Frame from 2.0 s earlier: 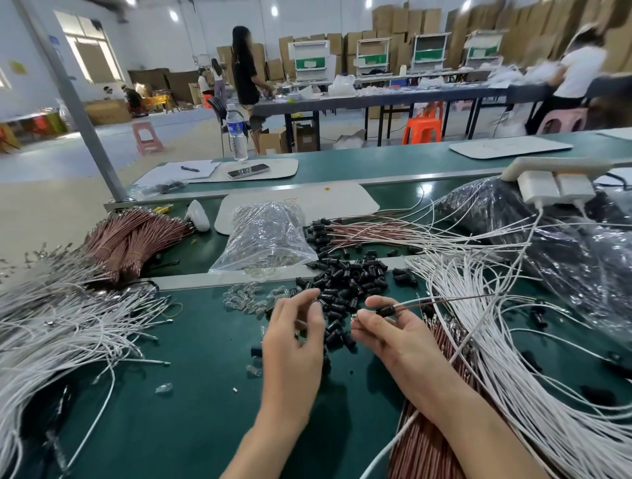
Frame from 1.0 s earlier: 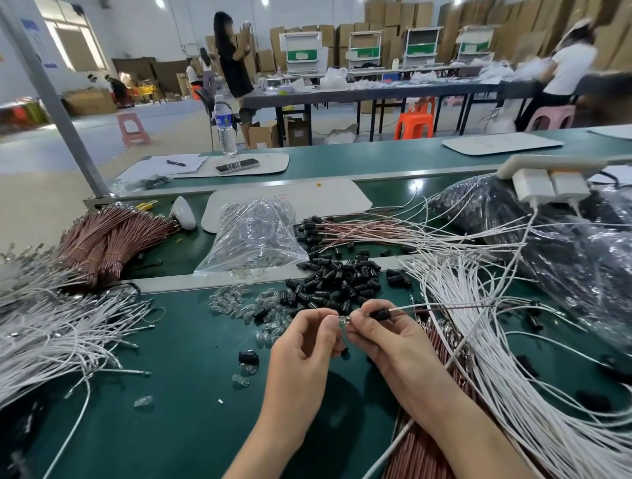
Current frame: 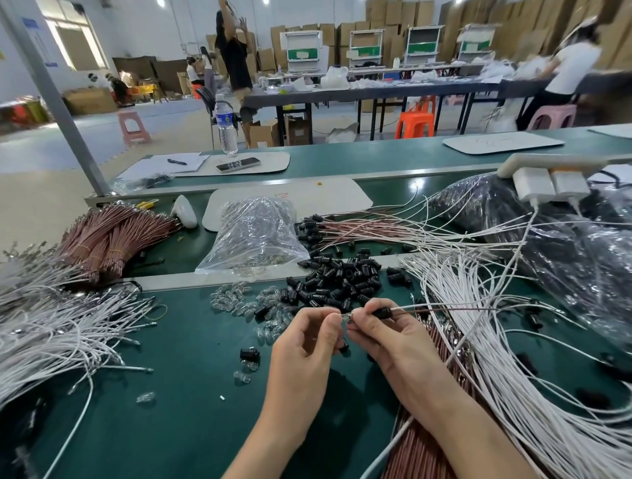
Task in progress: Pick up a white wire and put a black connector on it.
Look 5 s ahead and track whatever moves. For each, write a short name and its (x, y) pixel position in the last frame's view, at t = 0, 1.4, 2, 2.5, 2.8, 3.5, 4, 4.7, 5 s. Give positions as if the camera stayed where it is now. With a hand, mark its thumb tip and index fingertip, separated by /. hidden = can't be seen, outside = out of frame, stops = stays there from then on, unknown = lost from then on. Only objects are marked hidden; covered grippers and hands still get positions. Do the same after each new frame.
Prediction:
left hand: (336, 316)/(345, 317) (342, 322)/(346, 316) (339, 326)/(347, 316) stops
right hand: (356, 317)/(363, 310) (353, 320)/(359, 313) (351, 330)/(349, 305) (356, 326)/(349, 309) (355, 327)/(348, 309) (355, 325)/(347, 308) (352, 330)/(344, 312) (352, 329)/(340, 307) (352, 329)/(341, 307)

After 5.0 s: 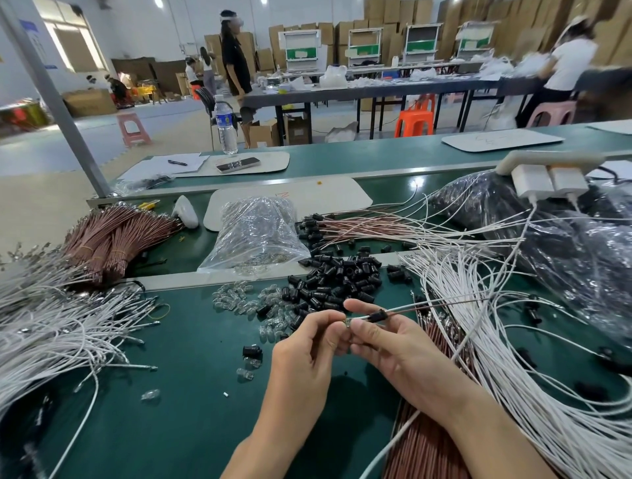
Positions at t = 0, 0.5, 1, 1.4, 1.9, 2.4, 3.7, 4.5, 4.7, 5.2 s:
black connector with white and brown wires: (377, 316) (376, 316) (376, 317) (375, 319) (375, 320) (372, 321) (368, 314) (350, 320) stops
right hand: (353, 326)/(341, 304) (353, 324)/(340, 303) (354, 325)/(339, 308) (353, 327)/(339, 310) (353, 327)/(338, 312) (351, 331)/(336, 317) (352, 323)/(341, 308) (359, 315)/(340, 312) (358, 319)/(337, 315) (357, 319)/(350, 306)

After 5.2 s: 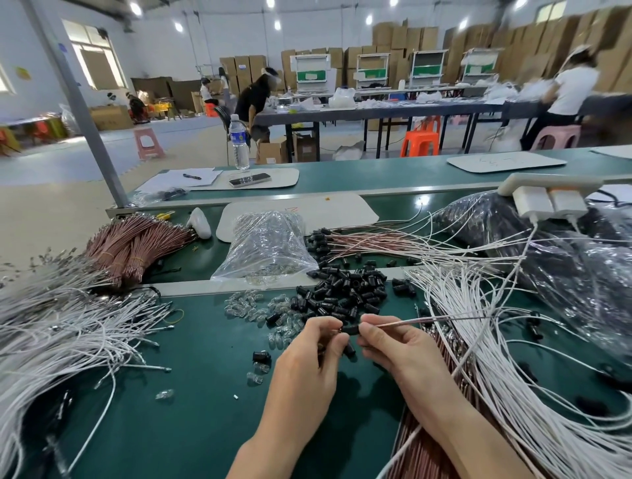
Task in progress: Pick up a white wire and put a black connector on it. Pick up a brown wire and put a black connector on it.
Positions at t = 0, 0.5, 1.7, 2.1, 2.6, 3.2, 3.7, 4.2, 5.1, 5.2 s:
black connector with white and brown wires: (352, 329) (351, 330) (341, 327) (289, 309) (372, 233) hidden hidden hidden hidden hidden
black connector: hidden hidden hidden hidden hidden hidden hidden (371, 351) (368, 313) (367, 312)
left hand: (350, 341)/(346, 329) (349, 340)/(346, 333) (330, 326)/(333, 342) (187, 306)/(202, 307) (314, 213)/(315, 219) (413, 376)/(389, 388) (411, 380)/(406, 385) (244, 305)/(251, 297) (256, 317)/(260, 311) (255, 318)/(261, 315)
right hand: (363, 327)/(357, 315) (360, 323)/(351, 324) (362, 319)/(345, 320) (374, 314)/(361, 304) (426, 221)/(423, 227) (437, 286)/(424, 274) (452, 318)/(436, 293) (351, 343)/(354, 323) (370, 311)/(364, 303) (371, 307)/(365, 300)

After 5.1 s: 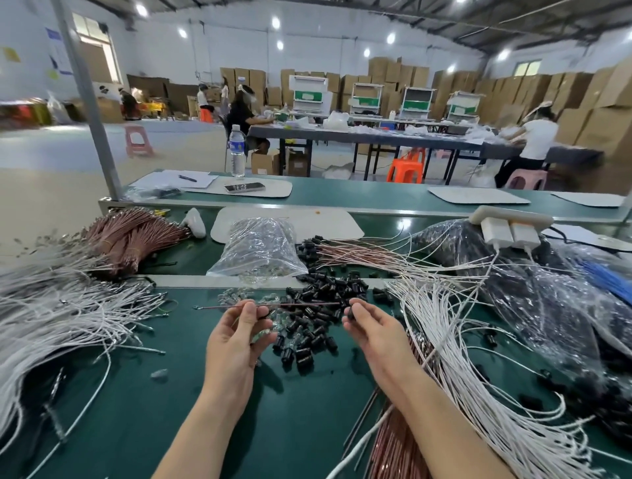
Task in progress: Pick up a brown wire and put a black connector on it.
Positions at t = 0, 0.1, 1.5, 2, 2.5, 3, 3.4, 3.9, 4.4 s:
brown wire: (276, 305) (273, 306) (266, 299) (270, 299) (276, 301) (311, 309) (323, 304) (440, 283) (462, 293)
black connector: (351, 312) (349, 311) (333, 307) (336, 308) (343, 298) (331, 303) (332, 302) (419, 282) (439, 288)
left hand: (253, 306)/(256, 303) (252, 307)/(256, 306) (253, 297)/(259, 299) (253, 297)/(262, 298) (264, 300)/(271, 301) (303, 315)/(304, 307) (290, 311)/(293, 305) (348, 326)/(350, 328) (407, 328)/(397, 333)
right hand: (353, 310)/(348, 304) (354, 307)/(348, 302) (335, 314)/(333, 285) (333, 315)/(336, 287) (343, 307)/(345, 283) (333, 312)/(329, 288) (334, 310)/(331, 287) (418, 285)/(425, 265) (439, 289)/(450, 274)

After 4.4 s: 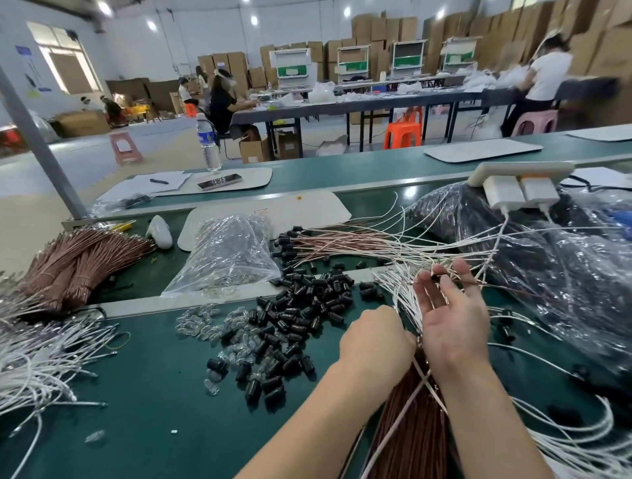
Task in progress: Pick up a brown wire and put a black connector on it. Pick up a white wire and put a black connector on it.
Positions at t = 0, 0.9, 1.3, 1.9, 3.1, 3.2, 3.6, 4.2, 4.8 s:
brown wire: (467, 281) (416, 275) (418, 282) (408, 282) (369, 294) (360, 298) (351, 311) (311, 309) (287, 292)
black connector: (438, 278) (386, 282) (388, 286) (369, 288) (337, 309) (320, 319) (305, 329) (277, 316) (242, 305)
white wire: hidden (268, 341) (253, 342) (258, 337) (255, 344) (257, 347) (254, 351) (272, 318) (329, 287)
left hand: (403, 332)/(389, 342) (165, 328)/(172, 332) (320, 334)/(322, 321) (288, 325)/(294, 316) (292, 332)/(297, 321) (292, 334)/(299, 322) (310, 344)/(311, 317) (266, 325)/(277, 301) (233, 321)/(235, 302)
right hand: (438, 278)/(449, 259) (386, 284)/(387, 260) (392, 283)/(386, 271) (374, 291)/(369, 268) (342, 308)/(337, 284) (325, 319)/(322, 296) (312, 322)/(305, 316) (362, 292)/(352, 287) (454, 265)/(449, 266)

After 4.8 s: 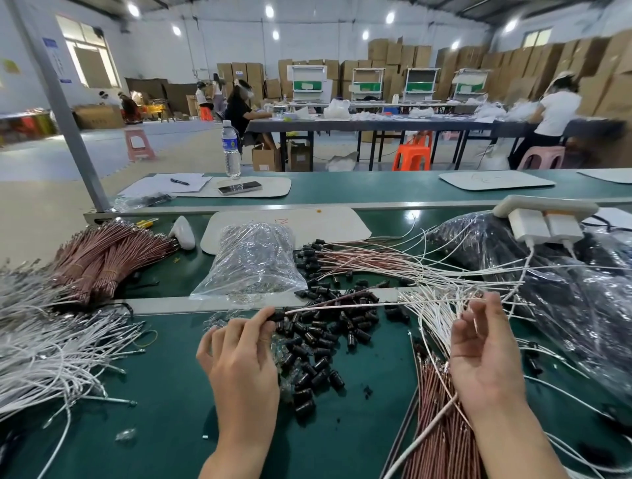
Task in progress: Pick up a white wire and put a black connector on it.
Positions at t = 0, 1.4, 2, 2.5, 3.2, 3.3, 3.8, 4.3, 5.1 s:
brown wire: (321, 305) (395, 320) (391, 320) (390, 319) (386, 318) (386, 319) (387, 320) (410, 314) (405, 313)
black connector: (276, 315) (355, 327) (352, 331) (351, 333) (350, 331) (354, 331) (355, 334) (375, 325) (373, 325)
white wire: (365, 305) (395, 317) (391, 317) (390, 314) (384, 307) (384, 307) (384, 307) (397, 299) (393, 300)
left hand: (268, 330)/(270, 311) (320, 342)/(325, 339) (316, 343)/(319, 355) (313, 337)/(318, 355) (315, 341)/(320, 360) (317, 340)/(322, 360) (328, 345)/(333, 359) (305, 354)/(299, 330) (251, 396)/(245, 382)
right hand: (491, 295)/(483, 295) (367, 320)/(353, 316) (364, 320)/(349, 321) (360, 322)/(347, 321) (359, 323)/(343, 317) (346, 335)/(334, 321) (339, 345)/(334, 327) (355, 332)/(357, 316) (357, 334)/(354, 315)

